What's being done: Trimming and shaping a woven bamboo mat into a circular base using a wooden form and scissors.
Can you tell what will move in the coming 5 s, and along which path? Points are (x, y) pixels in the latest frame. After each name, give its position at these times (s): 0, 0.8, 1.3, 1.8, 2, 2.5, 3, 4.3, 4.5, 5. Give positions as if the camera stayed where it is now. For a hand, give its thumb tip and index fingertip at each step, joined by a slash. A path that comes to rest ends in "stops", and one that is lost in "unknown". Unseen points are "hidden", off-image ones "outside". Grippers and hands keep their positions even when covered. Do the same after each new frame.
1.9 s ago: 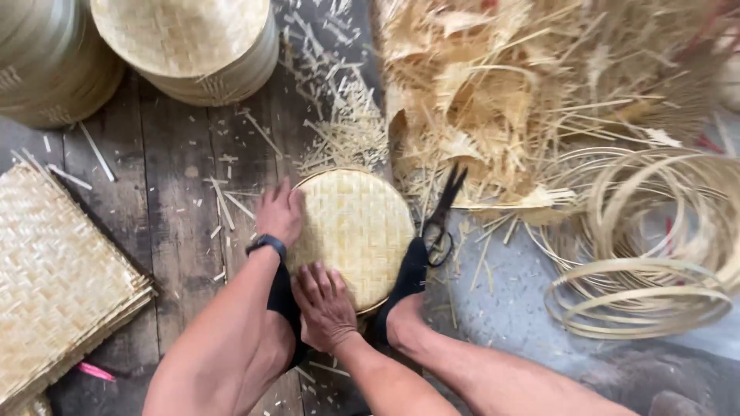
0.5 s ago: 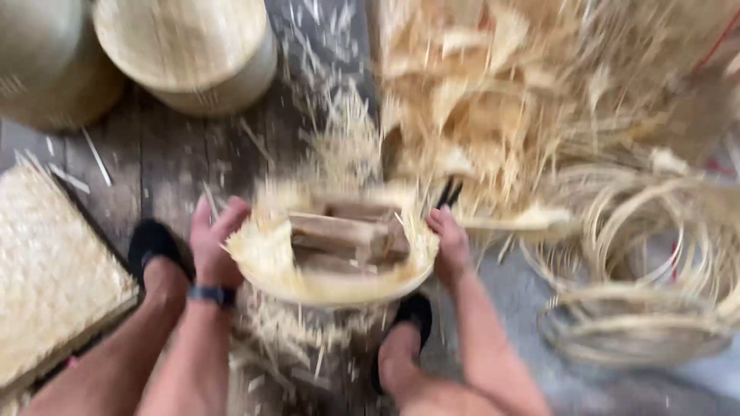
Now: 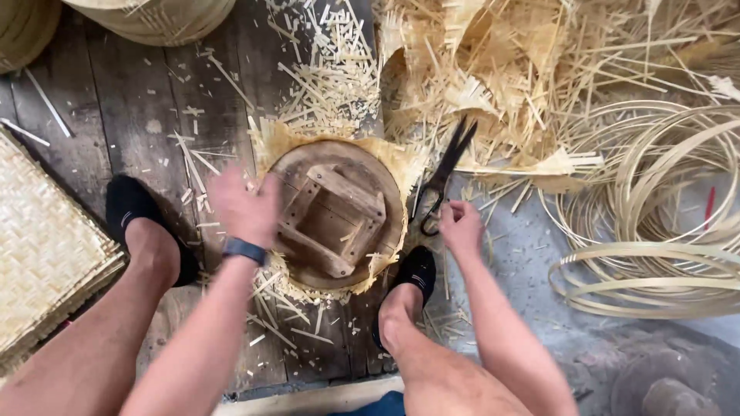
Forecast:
round wooden form: (331, 214) (316, 205) (313, 207) (320, 207) (321, 210) (326, 207) (329, 215) (323, 216) (318, 217) (318, 213)
round woven bamboo base with rim: (331, 217) (322, 209) (318, 209) (322, 212) (323, 214) (323, 213) (325, 218) (319, 214) stops
black scissors: (439, 179) (460, 236) (413, 200) (422, 188) (408, 182) (411, 181) (410, 184) (408, 170) stops
ragged woven bamboo offcut strip: hidden hidden hidden (428, 168) (428, 168) (434, 166) (448, 154) (440, 191) (446, 200) (469, 211)
left hand: (275, 177)/(238, 160) (365, 214)/(337, 170) (361, 225)/(342, 174) (355, 240)/(357, 187) (354, 249)/(363, 195) (383, 218)/(333, 188) (376, 243)/(341, 194) (321, 276)/(340, 222) (377, 229)/(331, 179) (361, 251)/(351, 189)
right hand: (442, 201)/(447, 197) (451, 244)/(473, 252) (433, 214)/(445, 211) (447, 199)/(457, 199) (416, 203)/(441, 187) (418, 196)/(443, 181) (419, 200)/(445, 185) (444, 187)/(452, 186) stops

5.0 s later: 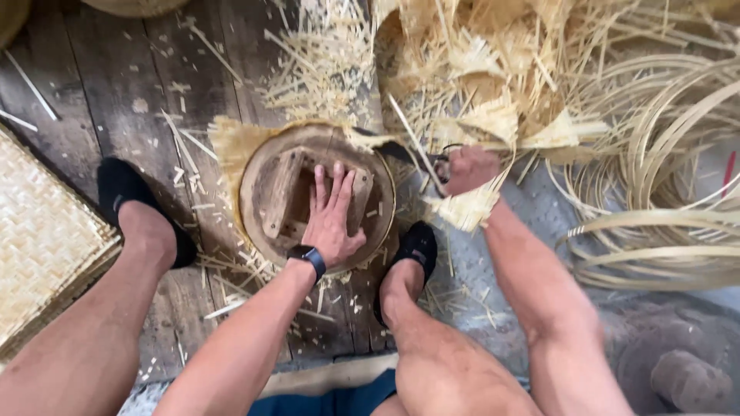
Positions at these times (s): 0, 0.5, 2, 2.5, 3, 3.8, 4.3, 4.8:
round wooden form: (316, 196) (311, 201) (319, 199) (320, 203) (322, 206) (331, 207) (332, 207) (326, 205)
round woven bamboo base with rim: (313, 194) (310, 198) (319, 199) (320, 203) (322, 206) (331, 207) (332, 208) (326, 205)
black scissors: (407, 154) (414, 156) (434, 163) (413, 157) (417, 138) (473, 145) stops
ragged woven bamboo offcut strip: (474, 191) (478, 191) (451, 155) (458, 153) (460, 138) (505, 147) stops
left hand: (361, 235)/(348, 170) (340, 249)/(357, 201) (335, 267)/(347, 205) (315, 278)/(346, 221) (310, 270)/(347, 226) (386, 127)/(367, 139) (324, 97)/(328, 113) (273, 155)/(268, 153)
right hand: (447, 163)/(455, 162) (440, 163)/(455, 158) (446, 164)/(458, 164) (441, 164)/(450, 151) (436, 134)/(449, 133) (399, 203)/(405, 201) (399, 206)/(404, 208) (399, 220)/(402, 220)

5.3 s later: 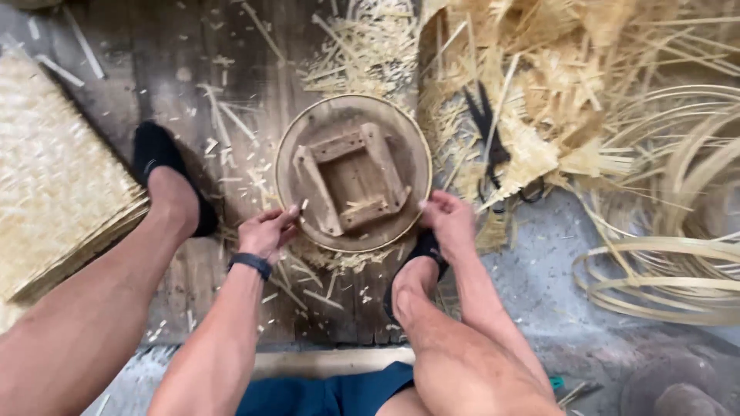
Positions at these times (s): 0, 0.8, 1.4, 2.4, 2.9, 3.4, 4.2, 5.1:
round wooden form: (353, 173) (350, 173) (441, 213) (368, 178) (342, 165) stops
round woven bamboo base with rim: (353, 173) (350, 172) (340, 112) (341, 155) outside outside hidden hidden
square woven bamboo mat: hidden hidden hidden hidden hidden hidden (0, 170) outside
left hand: (292, 211)/(287, 211) (298, 213)/(290, 214) (262, 140)/(276, 118) (417, 236)/(413, 200) (256, 39)/(275, 39) outside (115, 208)/(78, 171) (82, 201)/(56, 204)
right hand: (420, 207)/(425, 197) (418, 195)/(435, 180) (502, 218)/(500, 176) (425, 218)/(421, 219) (426, 217)/(421, 222) (424, 218)/(424, 228) (424, 214)/(427, 225) (428, 219)/(430, 227)

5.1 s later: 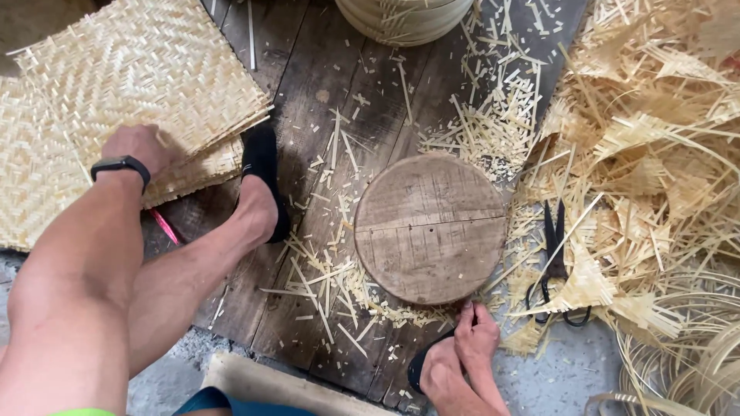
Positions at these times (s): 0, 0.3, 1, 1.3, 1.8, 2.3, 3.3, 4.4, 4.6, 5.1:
square woven bamboo mat: (141, 83) (143, 91) (142, 87) (150, 82) (369, 196) (410, 227) (488, 255) (434, 207) (423, 208) (431, 211)
left hand: (180, 150)/(155, 142) (202, 149)/(175, 126) (207, 146)/(186, 129) (180, 128)/(168, 136) (364, 287)/(357, 295) (345, 204)/(296, 178) (451, 304)/(454, 299) (391, 286)/(388, 289) (395, 290)/(389, 288) (408, 327)/(404, 327)
right hand: (466, 303)/(462, 310) (467, 301)/(464, 310) (467, 302)/(463, 308) (469, 300)/(466, 306) (514, 286)/(495, 278) (476, 277)/(480, 278) (418, 267)/(434, 231) (433, 268)/(453, 231) (550, 303)/(581, 293) outside

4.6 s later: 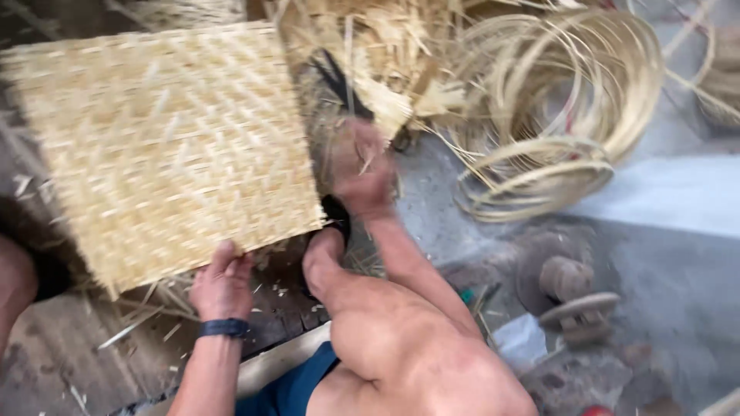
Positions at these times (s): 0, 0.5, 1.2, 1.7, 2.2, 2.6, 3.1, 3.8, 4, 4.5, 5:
square woven bamboo mat: (168, 156) (180, 152) (180, 152) (180, 152) (180, 152) (180, 152) (180, 152) (180, 152) (180, 152) (180, 152) (195, 136)
thin bamboo hoop: (534, 176) (544, 175) (190, 128) (206, 180) (168, 160) (163, 137) (190, 153) (196, 154) (200, 153) (196, 160) (209, 147)
left hand: (226, 245)/(221, 249) (259, 266)/(263, 267) outside/(44, 127) (26, 161)/(57, 186) outside/(2, 189) outside/(20, 169) (87, 188)/(75, 189) (91, 188)/(81, 192) (101, 190)/(91, 188) (92, 192)/(82, 192) (164, 58)/(165, 58)
right hand: (335, 153)/(351, 124) (502, 204)/(503, 208) (344, 109)/(368, 15) (252, 64)/(262, 106) (258, 83)/(255, 118) (268, 98)/(264, 87) (277, 132)/(278, 116) (280, 132)/(284, 122) (284, 132)/(289, 123) (278, 135)/(284, 123) (183, 250)/(172, 193)

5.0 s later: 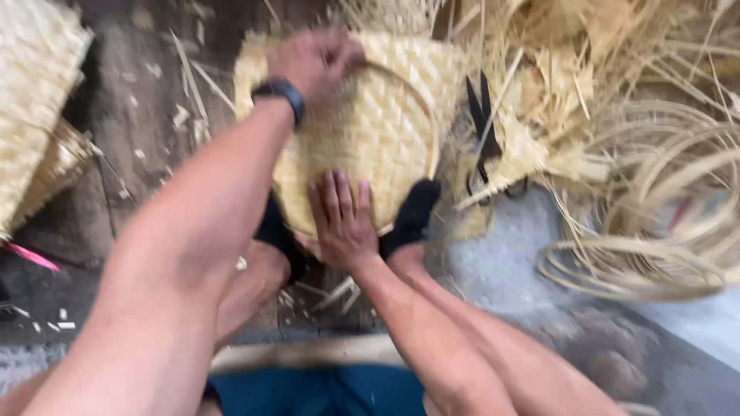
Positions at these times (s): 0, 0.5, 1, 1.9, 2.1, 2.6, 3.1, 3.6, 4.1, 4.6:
round wooden form: hidden hidden hidden hidden hidden hidden hidden (357, 146) (332, 173) (332, 149)
black scissors: (487, 139) (487, 139) (487, 139) (487, 139) (487, 139) (487, 139) (487, 139) (487, 139) (474, 147) (474, 156)
square woven bamboo mat: (353, 139) (355, 164) (344, 155) (347, 173) (338, 171) (323, 122) (353, 137) (359, 153) (332, 176) (328, 154)
thin bamboo hoop: (353, 148) (355, 164) (344, 155) (347, 173) (338, 171) (322, 129) (352, 137) hidden hidden hidden
left hand: (357, 52)/(351, 48) (377, 55)/(352, 80) (360, 51)/(346, 59) (275, 70)/(269, 108) (272, 76)/(275, 103) (268, 131)/(248, 113) (231, 112)/(263, 130) (250, 99)/(289, 103) (391, 138)/(315, 106) (384, 184)/(367, 129)
right hand: (295, 241)/(313, 188) (387, 75)/(387, 86) (413, 80)/(408, 109) (335, 62)/(342, 88) (351, 79)/(349, 59) (513, 150)/(516, 141) (441, 117)/(424, 111) (473, 146)/(454, 145) (456, 181)/(480, 160) (473, 196)/(493, 178)

